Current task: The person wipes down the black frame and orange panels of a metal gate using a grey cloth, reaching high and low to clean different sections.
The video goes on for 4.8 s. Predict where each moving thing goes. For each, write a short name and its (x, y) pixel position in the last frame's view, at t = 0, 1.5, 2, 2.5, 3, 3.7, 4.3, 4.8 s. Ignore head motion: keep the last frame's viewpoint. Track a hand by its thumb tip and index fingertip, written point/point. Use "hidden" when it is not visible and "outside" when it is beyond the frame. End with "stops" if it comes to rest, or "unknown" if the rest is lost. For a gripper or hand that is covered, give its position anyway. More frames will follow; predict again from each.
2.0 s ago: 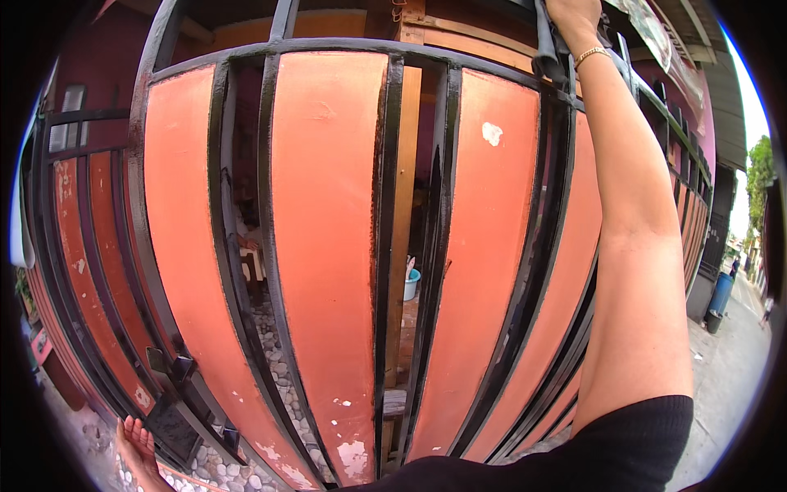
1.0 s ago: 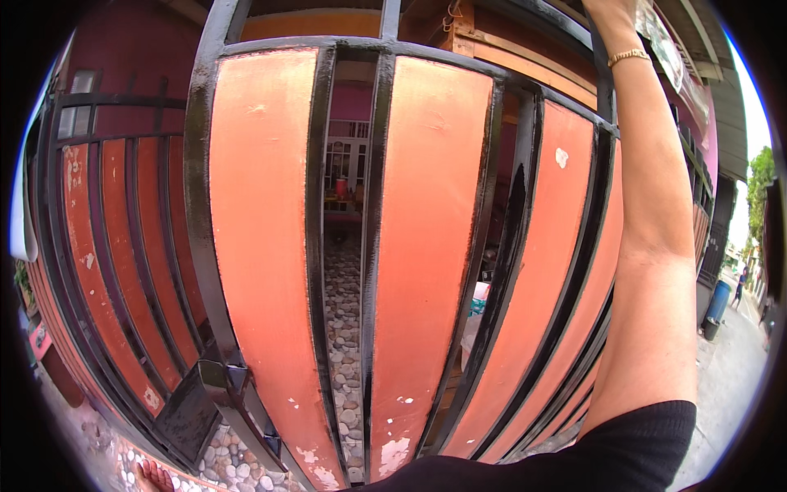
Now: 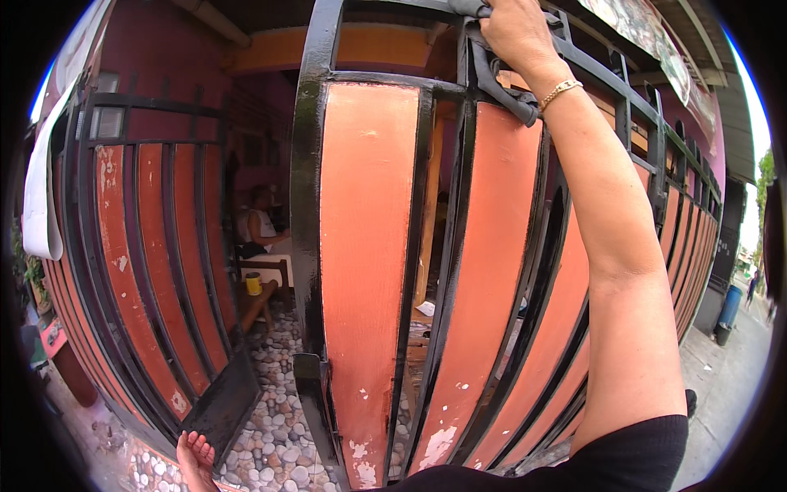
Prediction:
grey cloth: (494, 61) (483, 35) (500, 12) (386, 13) outside (471, 24) (450, 61) (658, 217)
left hand: (179, 430)/(190, 435) (175, 445)/(187, 445) (188, 450)/(201, 451) (174, 461)/(186, 460) (175, 482)/(184, 480) (176, 477)/(186, 477) (185, 472)/(197, 474) outside
right hand: (494, 8)/(492, 7) outside outside outside outside outside outside (611, 168)/(605, 138)

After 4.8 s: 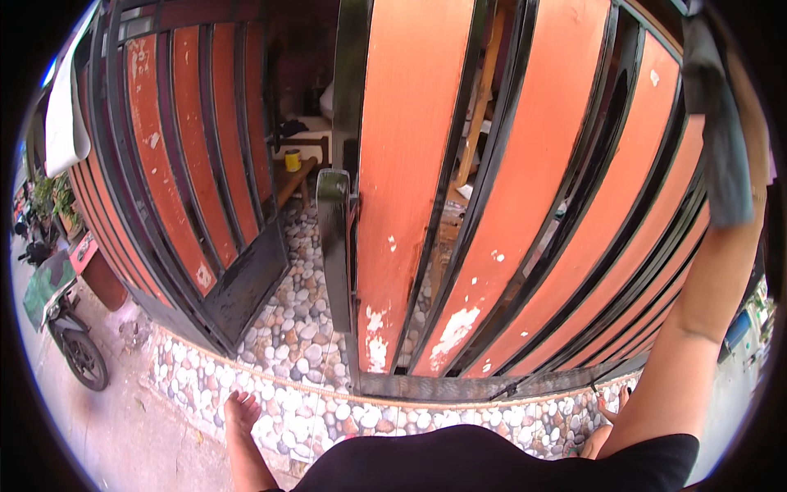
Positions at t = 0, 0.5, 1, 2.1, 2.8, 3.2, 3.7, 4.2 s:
grey cloth: (716, 117) (504, 385) (406, 446) (296, 475) (252, 470) (267, 474) (270, 453) (254, 438)
left hand: (233, 389)/(247, 391) (306, 425)/(313, 430) (387, 462)/(377, 439) (291, 477)/(285, 477) (240, 463)/(230, 450) (234, 460)/(261, 459) (251, 443)/(252, 448) (229, 431)/(236, 447)
right hand: (672, 49)/(666, 23) (510, 371)/(506, 364) (407, 441)/(404, 432) (326, 475)/(324, 449) (263, 489)/(283, 477) (247, 462)/(245, 460) (274, 441)/(278, 442) (263, 420)/(268, 409)

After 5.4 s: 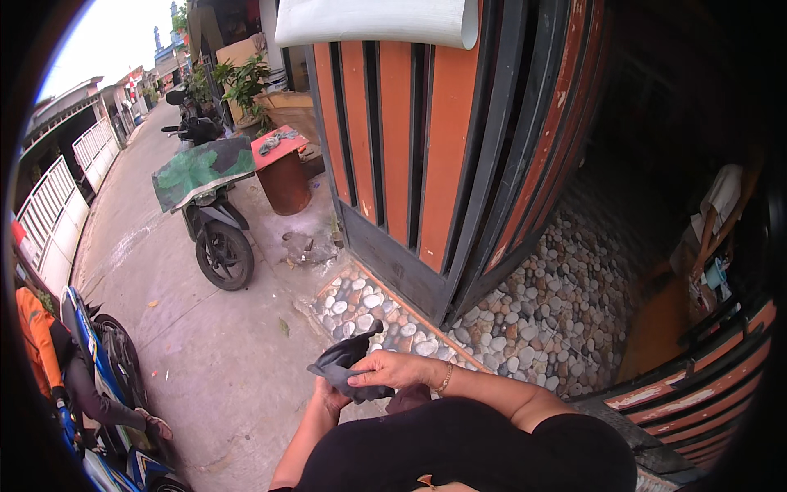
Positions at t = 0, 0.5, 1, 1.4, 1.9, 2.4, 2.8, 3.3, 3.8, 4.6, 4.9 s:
grey cloth: (347, 367) (345, 300) (327, 259) (271, 256) (262, 228) (268, 200) (275, 144) (290, 26) outside outside outside
white vinyl banner: (375, 21) (375, 21) (375, 21) (375, 21) (375, 21) (365, 0) outside outside outside outside outside
left hand: (331, 351)/(366, 357) (323, 289)/(337, 289) (308, 262)/(323, 275) (276, 245)/(288, 256) (258, 216)/(266, 219) (265, 189)/(273, 192) (269, 133)/(279, 133) (292, 31)/(285, 26) outside outside outside
right hand: (350, 382)/(347, 389) (365, 275)/(374, 269) (328, 246)/(326, 250) (268, 250)/(270, 263) (309, 104)/(298, 86) (347, 21)/(317, 10) outside outside outside outside outside

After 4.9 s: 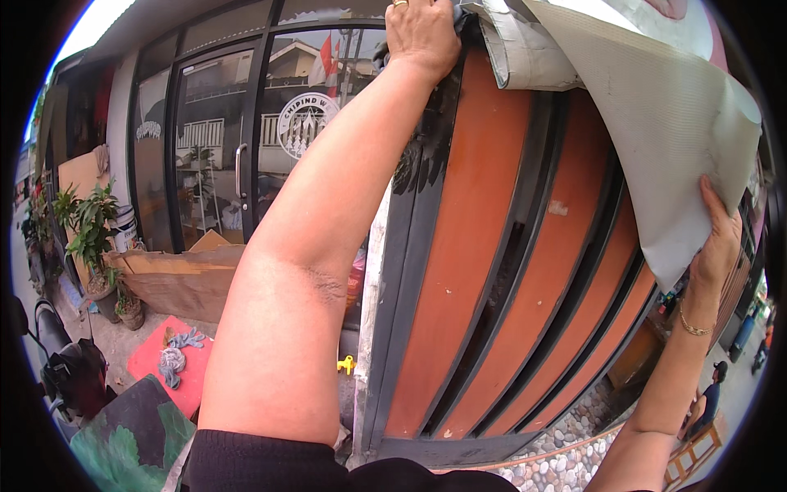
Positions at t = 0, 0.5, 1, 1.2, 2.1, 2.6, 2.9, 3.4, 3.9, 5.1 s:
grey cloth: (457, 17) (472, 34) (437, 78) (422, 99) (414, 242) (428, 288) (466, 168) (445, 179) (427, 190) (377, 344)
white vinyl banner: (676, 129) (678, 143) (668, 148) (667, 146) (647, 153) (655, 163) (636, 163) (645, 166) (652, 178) (647, 207)
left hand: (443, 20)/(446, 14) (458, 27)/(456, 24) (442, 15)/(446, 10) (418, 77)/(413, 69) (399, 240)/(402, 215) (413, 297)/(422, 280) (446, 180)/(454, 158) (433, 200)/(440, 167) (417, 213)/(412, 198) (378, 347)/(367, 330)
right hand: (707, 186)/(699, 171) (701, 207)/(695, 188) (693, 211)/(686, 194) (693, 208)/(684, 190) (671, 200)/(664, 183) (667, 203)/(663, 189) (653, 198)/(650, 183) (673, 207)/(658, 187) (678, 216)/(664, 190) (661, 221)/(650, 194)

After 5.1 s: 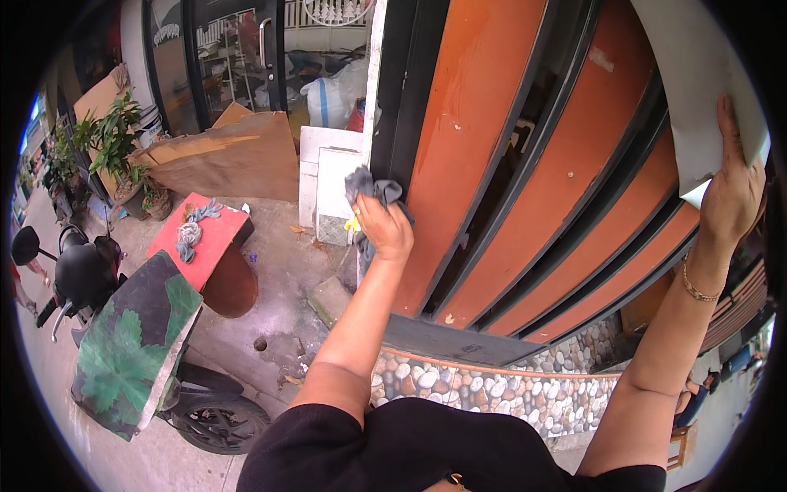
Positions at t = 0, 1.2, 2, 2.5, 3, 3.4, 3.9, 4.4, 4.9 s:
grey cloth: (375, 197) (355, 295) (356, 239) (402, 201) (375, 294) (461, 233) (452, 156) (505, 30) (491, 25)
white vinyl banner: (711, 86) (530, 68) stops
left hand: (377, 201)/(366, 179) (359, 273)/(352, 282) (355, 231)/(362, 229) (402, 217)/(400, 193) (376, 305)/(376, 285) (376, 235)/(407, 243) (345, 288)/(351, 288) (314, 341)/(314, 342) (291, 325)/(290, 328)
right hand: (726, 121)/(713, 84) (567, 184)/(626, 154) (373, 237)/(379, 234) (499, 163)/(500, 156) (411, 291)/(422, 284) (447, 242)/(485, 210) (448, 184)/(456, 161) outside (501, 35)/outside

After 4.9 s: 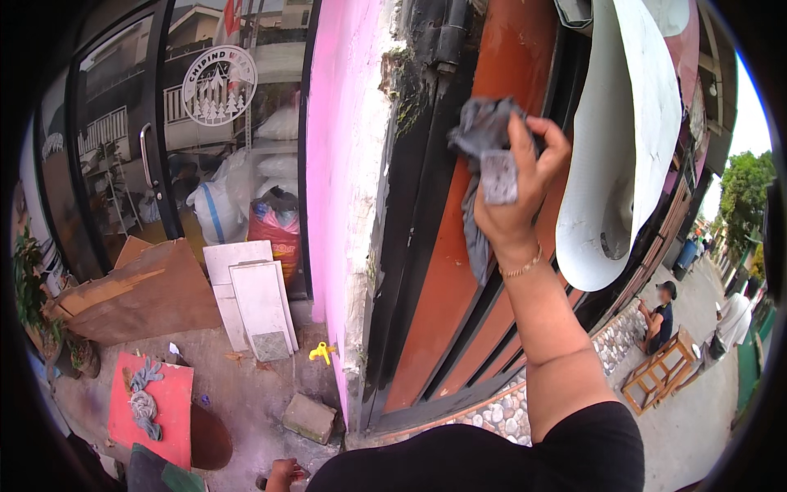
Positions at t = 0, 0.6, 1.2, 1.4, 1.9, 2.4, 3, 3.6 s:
grey cloth: (483, 148) outside (451, 267) (443, 303) (451, 295) (468, 274) (393, 410) (396, 423)
left hand: (296, 458)/(295, 461) (304, 451)/(304, 452) (303, 447)/(303, 448) (297, 464)/(297, 464) (304, 491)/outside outside outside outside
right hand: (487, 153)/(503, 114) outside (436, 274)/(448, 256) (441, 297)/(445, 284) (445, 286)/(462, 278) (474, 263)/(476, 247) (418, 415)/(408, 412) (409, 419)/(404, 413)

